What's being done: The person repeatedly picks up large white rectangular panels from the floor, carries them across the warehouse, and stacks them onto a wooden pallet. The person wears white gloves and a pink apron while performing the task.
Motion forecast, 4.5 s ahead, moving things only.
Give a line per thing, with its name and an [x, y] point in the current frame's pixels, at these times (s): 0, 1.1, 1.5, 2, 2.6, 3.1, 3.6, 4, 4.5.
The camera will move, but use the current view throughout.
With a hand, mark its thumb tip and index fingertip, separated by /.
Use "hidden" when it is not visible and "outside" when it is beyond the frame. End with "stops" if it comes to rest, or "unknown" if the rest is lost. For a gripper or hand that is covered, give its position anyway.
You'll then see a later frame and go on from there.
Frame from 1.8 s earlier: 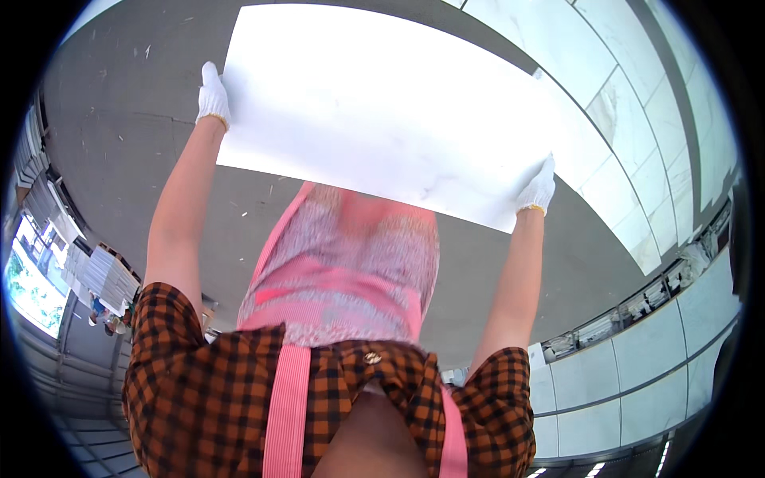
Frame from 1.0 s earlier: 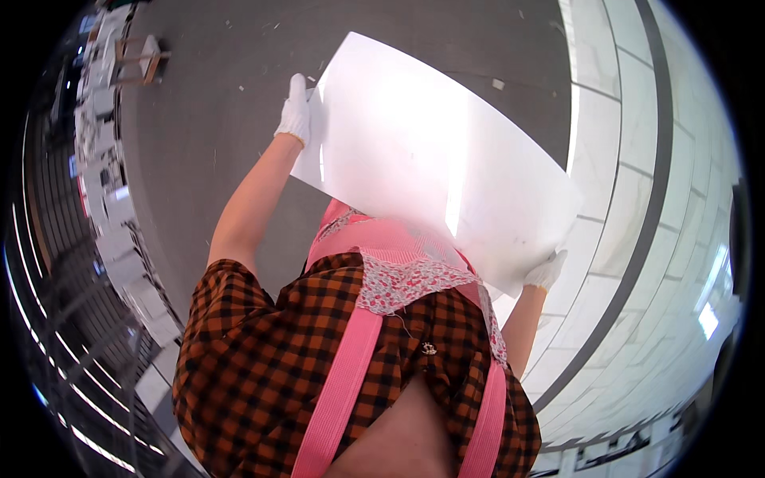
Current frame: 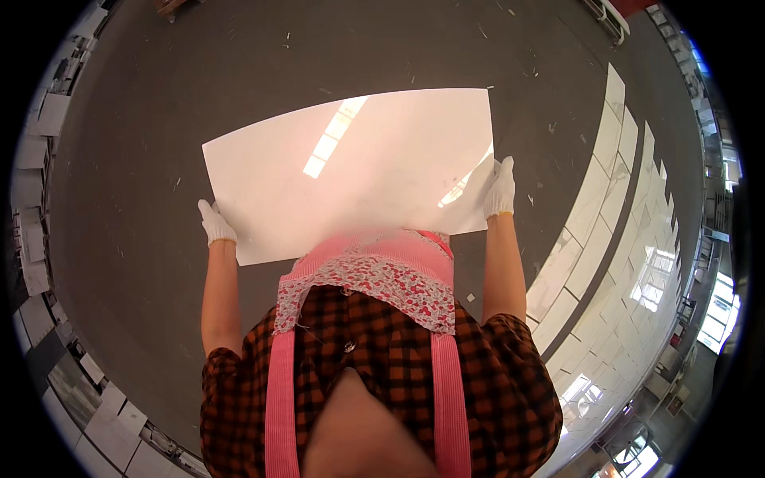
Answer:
large white marble panel: [356, 170] outside outside outside outside outside hidden hidden hidden
left hand: [200, 199]/[224, 193] [184, 23]/[189, 29] outside outside outside outside outside unknown
right hand: [511, 160]/[486, 158] outside outside outside outside outside unknown

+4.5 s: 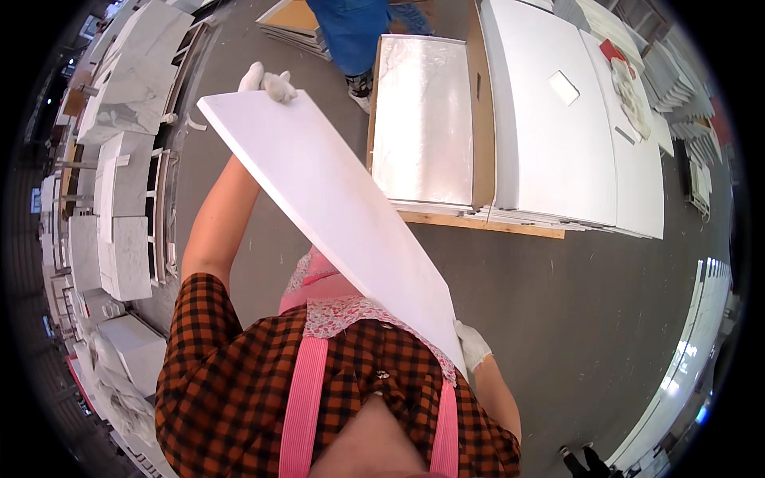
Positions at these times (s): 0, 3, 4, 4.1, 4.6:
left hand: [258, 71]/[268, 102] [453, 359]/[447, 349] [566, 418]/[566, 409] [568, 423]/[568, 413] [567, 470]/[567, 463]
right hand: [456, 321]/[442, 325] [394, 400]/[391, 392] [532, 474]/[530, 470] [529, 476]/[527, 471] outside

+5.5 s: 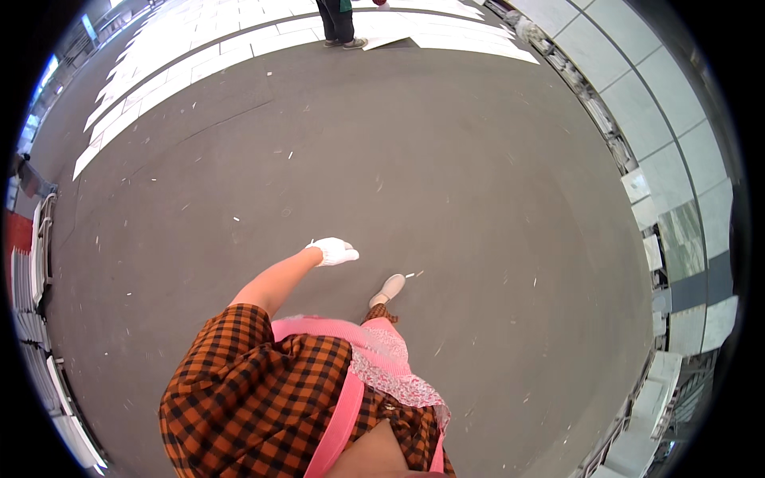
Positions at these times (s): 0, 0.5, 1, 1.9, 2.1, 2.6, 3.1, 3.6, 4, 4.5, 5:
thin metal hook with white handle: hidden [422, 62] [422, 62] [422, 62] [422, 62] [422, 62] [425, 87] [434, 55] [458, 20] [450, 17] [448, 25]
left hand: [355, 257]/[350, 254] [380, 173]/[368, 177] [457, 87]/[448, 92] [458, 33]/[452, 38] [459, 30]/[454, 35] [461, 47]/[459, 51] [427, 83]/[427, 84] [438, 50]/[437, 51] [460, 18]/[460, 19] [449, 19]/[450, 20] [446, 27]/[447, 31]
right hand: [400, 408]/[398, 415] [520, 166]/[515, 170] [516, 221]/[514, 226] [502, 51]/[501, 54] [491, 37]/[489, 41] [482, 38]/[482, 41] [479, 50]/[477, 52] [475, 52]/[474, 56] [474, 32]/[471, 33] [467, 28]/[467, 31] [464, 34]/[465, 37]

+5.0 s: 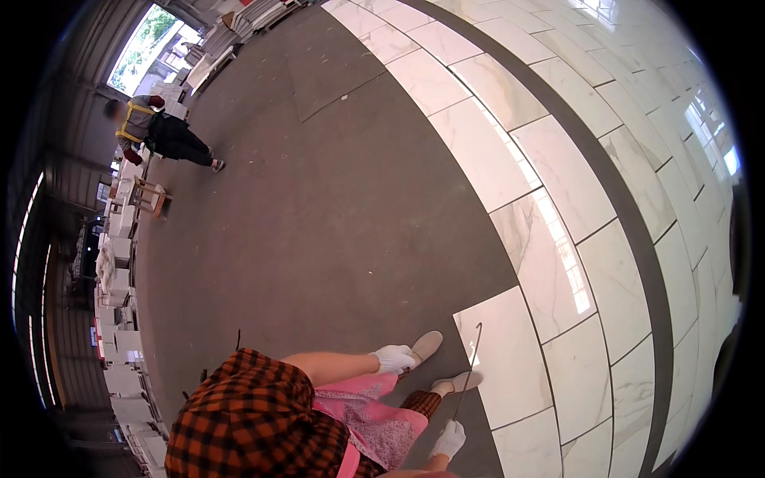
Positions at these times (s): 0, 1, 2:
thin metal hook with white handle: [465, 385] [504, 387] [497, 382]
left hand: [412, 363]/[412, 365] [405, 381]/[399, 379] [426, 362]/[424, 357]
right hand: [452, 422]/[446, 421] [487, 397]/[482, 394] [489, 389]/[480, 388]

